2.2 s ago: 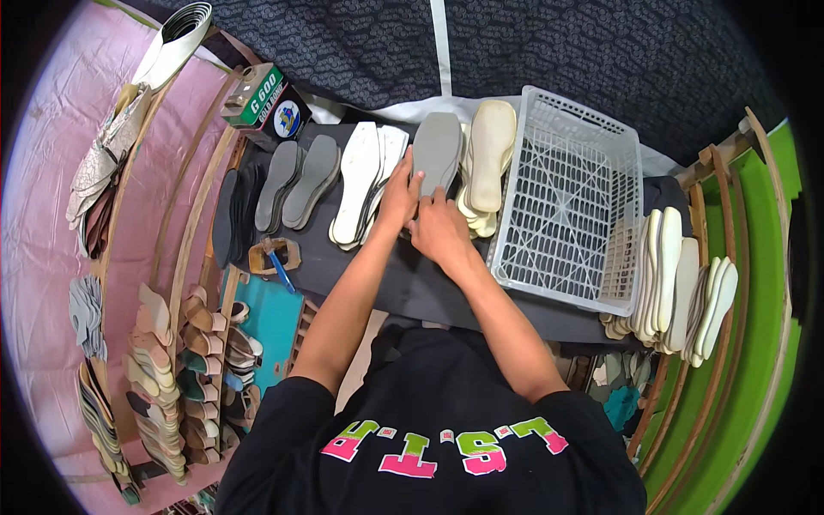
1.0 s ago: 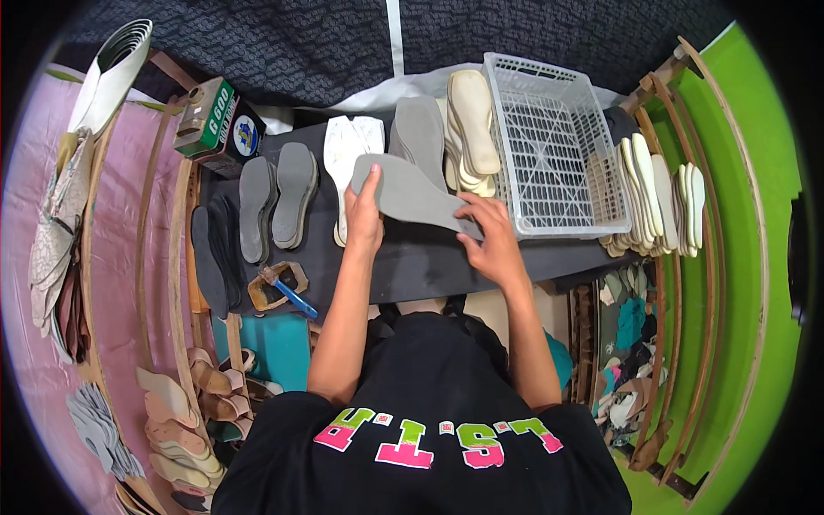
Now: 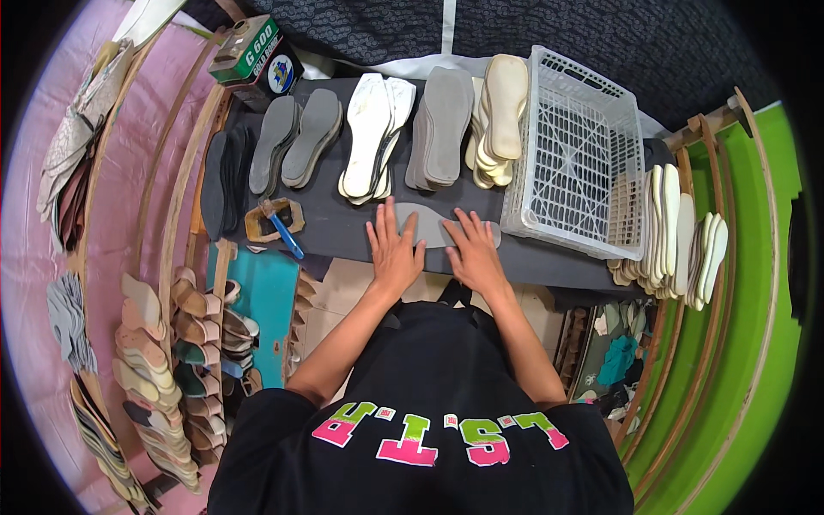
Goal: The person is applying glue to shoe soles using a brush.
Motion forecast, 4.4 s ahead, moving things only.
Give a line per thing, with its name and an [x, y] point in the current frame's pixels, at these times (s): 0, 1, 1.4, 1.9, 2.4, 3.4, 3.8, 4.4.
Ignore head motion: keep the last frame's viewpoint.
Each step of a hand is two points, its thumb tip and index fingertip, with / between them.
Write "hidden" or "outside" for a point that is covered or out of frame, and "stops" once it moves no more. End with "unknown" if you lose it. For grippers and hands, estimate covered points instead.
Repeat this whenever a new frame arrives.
light grey shoe sole: [438, 228] [441, 124] [439, 113] [445, 125] stops
black shoe sole: [214, 185] [214, 185] [214, 185] [214, 185] [221, 182] [227, 179] [324, 193] [384, 237]
left hand: [422, 244]/[414, 212] [432, 131]/[410, 95] [436, 128]/[429, 99] [263, 200]/[253, 189] [241, 219]/[214, 206] [215, 208]/[221, 201] [281, 200]/[287, 200] [349, 240]/[341, 229]
right hand: [453, 252]/[447, 222] [444, 197]/[445, 167] [419, 177]/[435, 140] [314, 193]/[309, 166] [234, 209]/[235, 190] [263, 154]/[293, 122] [405, 181]/[418, 159] [429, 236]/[437, 224]

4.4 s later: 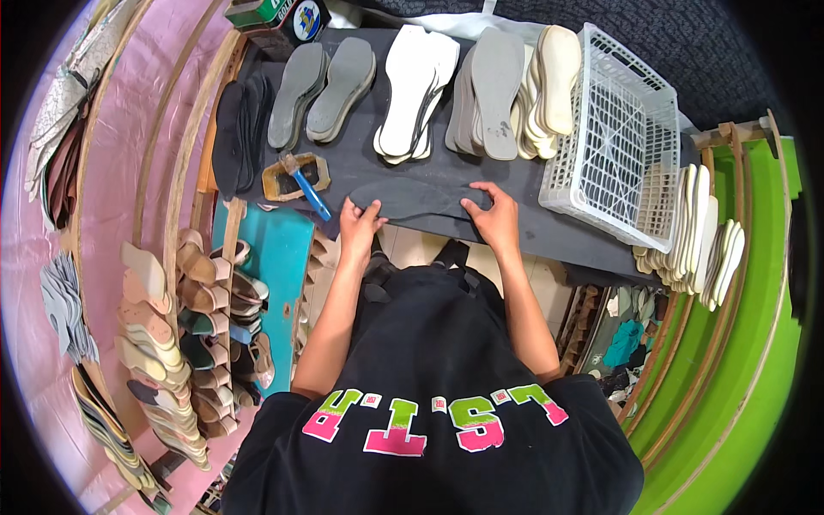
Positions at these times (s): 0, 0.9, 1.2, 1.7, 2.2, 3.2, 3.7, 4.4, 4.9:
blue-handled glue brush: [306, 188] [306, 188] [306, 188] [306, 188] [306, 188] [303, 178] [303, 166] [304, 165] [307, 160]
left hand: [377, 201]/[367, 188] [411, 229]/[407, 190] [410, 229]/[400, 187] [411, 228]/[412, 190] [409, 223]/[406, 187] [378, 233]/[385, 209] [377, 234]/[389, 205] [379, 234]/[391, 201] [379, 230]/[392, 195]
right hand: [464, 202]/[472, 190] [430, 217]/[431, 185] [444, 218]/[447, 187] [426, 216]/[427, 184] [424, 213]/[428, 185] [313, 179]/[313, 166] [300, 165]/[312, 160] [301, 162]/[311, 156] [305, 159]/[314, 154]

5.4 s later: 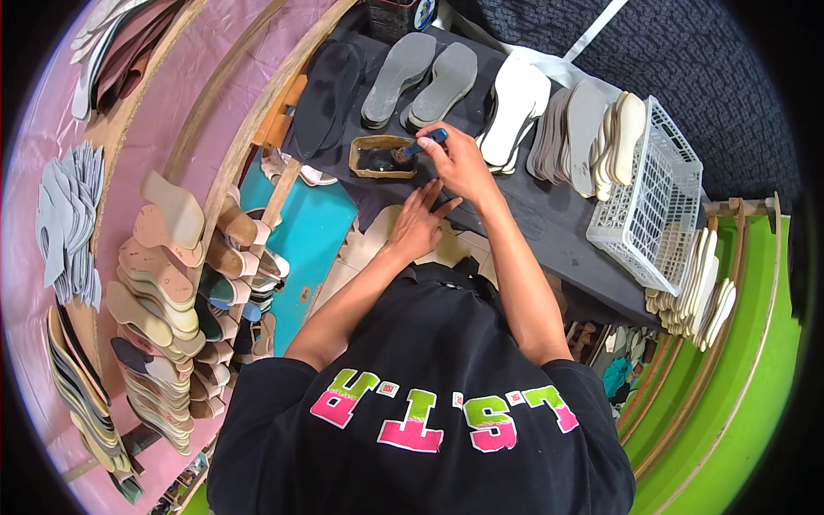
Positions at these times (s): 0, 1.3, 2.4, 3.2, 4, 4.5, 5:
blue-handled glue brush: [421, 145] [518, 214] [486, 203] [489, 199] [479, 202] [471, 199] [474, 210]
left hand: [439, 230]/[460, 201] [458, 219]/[450, 182] [452, 204]/[456, 196] [455, 205]/[453, 201] [453, 203]/[448, 200] [449, 202]/[460, 190] [453, 215]/[463, 198]
right hand: [419, 142]/[421, 138] [518, 206]/[524, 210] [480, 205]/[487, 203] [483, 198]/[490, 198] [474, 206]/[479, 201] [470, 203]/[476, 202] [474, 217]/[476, 210]

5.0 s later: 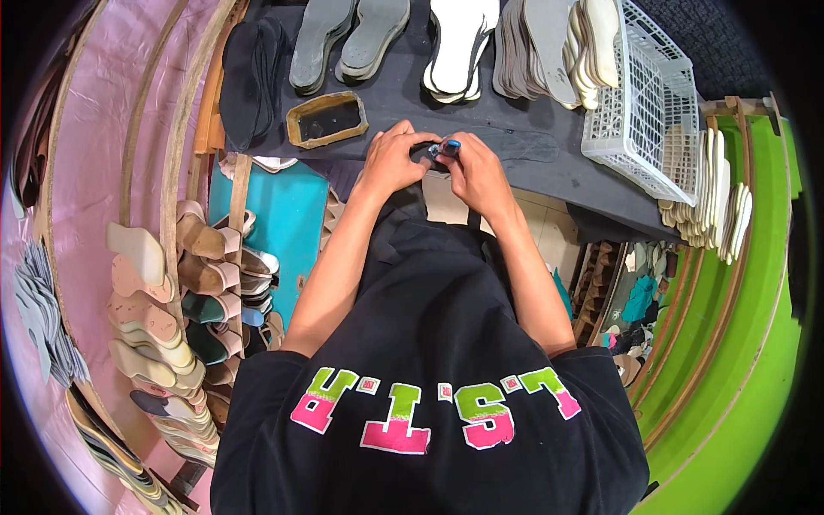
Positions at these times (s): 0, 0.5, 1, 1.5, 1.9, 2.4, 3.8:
blue-handled glue brush: [444, 149] [427, 142] [465, 157] [481, 162] [512, 158] [514, 160] [479, 147]
right hand: [446, 157]/[445, 149] [432, 149]/[435, 142] [454, 158]/[468, 158] [473, 157]/[485, 163] [499, 153]/[509, 161] [502, 154]/[510, 159] [467, 152]/[475, 147]

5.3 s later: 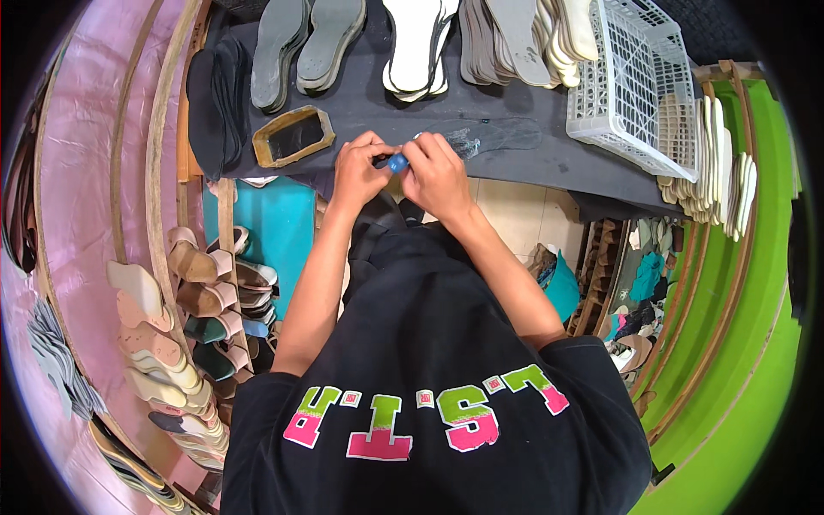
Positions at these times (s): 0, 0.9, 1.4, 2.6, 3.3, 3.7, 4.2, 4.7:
blue-handled glue brush: [402, 161] [476, 134] [485, 136] [451, 177] [516, 147] [465, 157] [446, 143] [446, 148]
right hand: [417, 159]/[415, 153] [465, 135]/[473, 132] [477, 134]/[481, 130] [456, 165]/[462, 162] [497, 143]/[505, 144] [451, 161]/[456, 158] [440, 145]/[446, 143] [443, 149]/[449, 141]

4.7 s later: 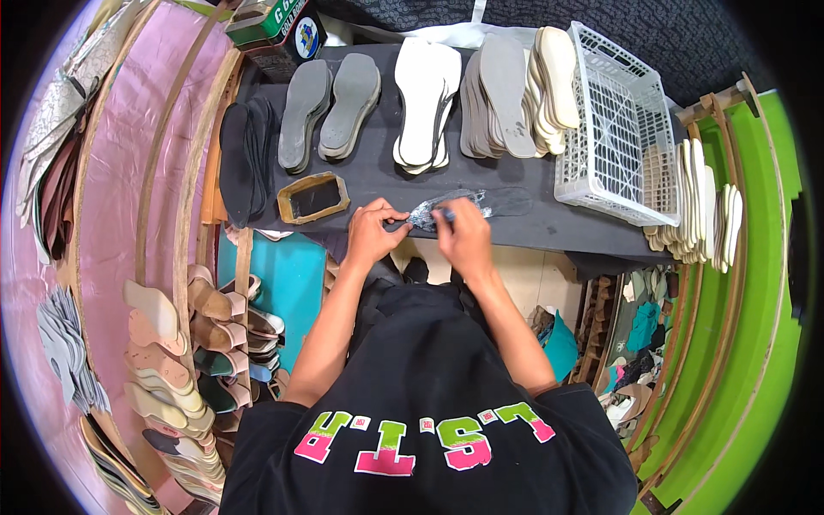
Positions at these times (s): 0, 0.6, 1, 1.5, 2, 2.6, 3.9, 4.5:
blue-handled glue brush: [445, 215] [444, 203] [483, 197] [513, 200] [536, 197] [519, 213] [558, 205] [551, 192]
right hand: [443, 216]/[448, 209] [441, 209]/[445, 201] [476, 195]/[484, 192] [509, 197]/[514, 199] [526, 191]/[532, 194] [509, 208]/[516, 208] [549, 201]/[555, 201] [540, 190]/[545, 190]

